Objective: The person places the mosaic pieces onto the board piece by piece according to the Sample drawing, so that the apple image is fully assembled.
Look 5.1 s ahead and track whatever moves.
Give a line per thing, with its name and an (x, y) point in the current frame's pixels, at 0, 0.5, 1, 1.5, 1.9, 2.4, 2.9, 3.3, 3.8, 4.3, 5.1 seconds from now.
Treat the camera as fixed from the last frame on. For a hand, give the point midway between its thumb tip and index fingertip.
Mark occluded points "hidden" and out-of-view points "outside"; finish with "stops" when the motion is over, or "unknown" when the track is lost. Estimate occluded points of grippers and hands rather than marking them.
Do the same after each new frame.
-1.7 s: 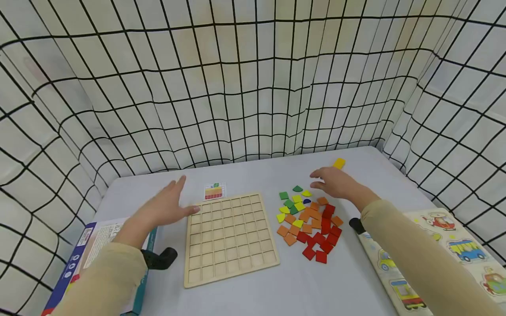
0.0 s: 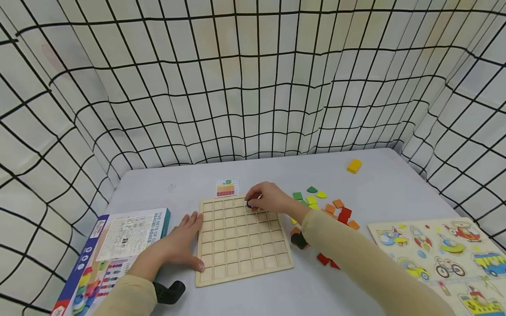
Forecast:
small dark blue mosaic piece: (249, 205) (231, 211) (229, 213) stops
green quarter-circle mosaic piece: (304, 203) (304, 203) (304, 203) (304, 203) (304, 203) (304, 203) (304, 203) (304, 203) (304, 203) (302, 204) (291, 201)
right hand: (239, 202) (222, 207) (218, 210) (221, 209) (225, 207) (280, 186) (292, 202) (289, 201) (292, 194) (297, 210) (281, 199)

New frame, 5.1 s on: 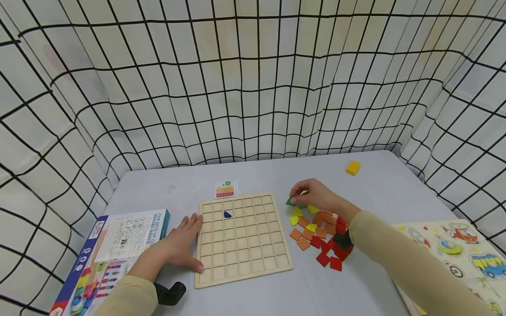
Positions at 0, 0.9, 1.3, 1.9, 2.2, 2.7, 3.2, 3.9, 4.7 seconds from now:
green quarter-circle mosaic piece: (290, 202) (239, 203) stops
green square mosaic piece: (297, 197) (297, 197) (297, 197) (297, 197) (297, 196) (298, 195) (292, 195) (251, 203) (248, 204)
right hand: (280, 200) (229, 198) (228, 202) (238, 197) (265, 191) (284, 198) (279, 195) (239, 198) (236, 201)

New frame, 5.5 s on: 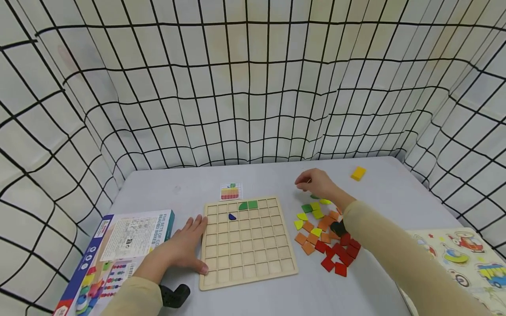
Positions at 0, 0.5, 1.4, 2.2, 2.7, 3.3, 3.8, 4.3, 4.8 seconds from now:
green quarter-circle mosaic piece: (314, 196) (315, 195) (284, 196) (254, 212) stops
green square mosaic piece: (307, 208) (307, 208) (307, 208) (307, 208) (307, 208) (306, 208) (306, 208) (306, 208) (289, 201)
right hand: (286, 186) (303, 196) (273, 198) (246, 209) (248, 211) (268, 198) (295, 206) (295, 208) (281, 200)

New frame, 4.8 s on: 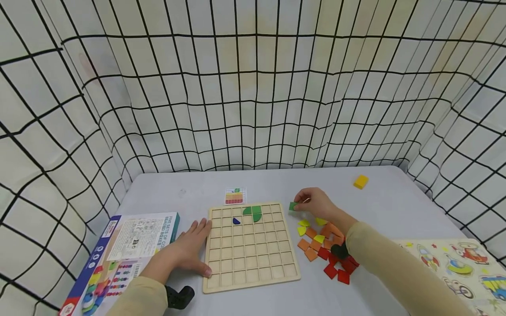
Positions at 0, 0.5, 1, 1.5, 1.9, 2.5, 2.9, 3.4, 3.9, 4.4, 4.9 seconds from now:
green square mosaic piece: (293, 206) (254, 212) (248, 219) stops
yellow quarter-circle mosaic piece: (302, 231) (302, 231) (302, 231) (302, 231) (302, 231) (302, 231) (302, 231) (302, 230) (300, 226) (274, 215) (230, 226)
right hand: (285, 205) (246, 208) (239, 215) (239, 217) (242, 218) (292, 200) (306, 212) (289, 231) (287, 225) (260, 214) (221, 223)

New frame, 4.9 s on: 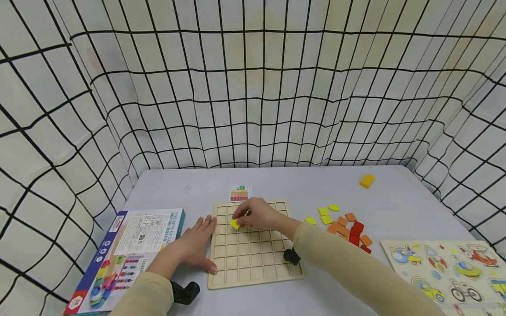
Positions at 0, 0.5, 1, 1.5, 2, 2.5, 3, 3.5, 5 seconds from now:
yellow quarter-circle mosaic piece: (235, 224) (221, 228) stops
yellow square mosaic piece: (327, 219) (327, 219) (327, 219) (327, 219) (327, 219) (327, 219) (325, 219) (317, 216) (231, 226)
right hand: (226, 220) (211, 223) (211, 227) (228, 221) (277, 210) (307, 215) (314, 220) (308, 215) (224, 224)

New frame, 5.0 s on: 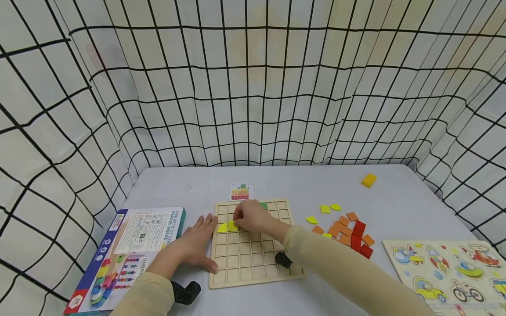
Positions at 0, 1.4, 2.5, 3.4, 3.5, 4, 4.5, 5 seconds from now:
yellow rounded mosaic piece: (335, 207) hidden (337, 206) (269, 217) (261, 218) (244, 226) stops
right hand: (225, 223) (287, 204) (323, 208) (257, 212) (250, 214) (233, 221) (232, 224) (237, 223)

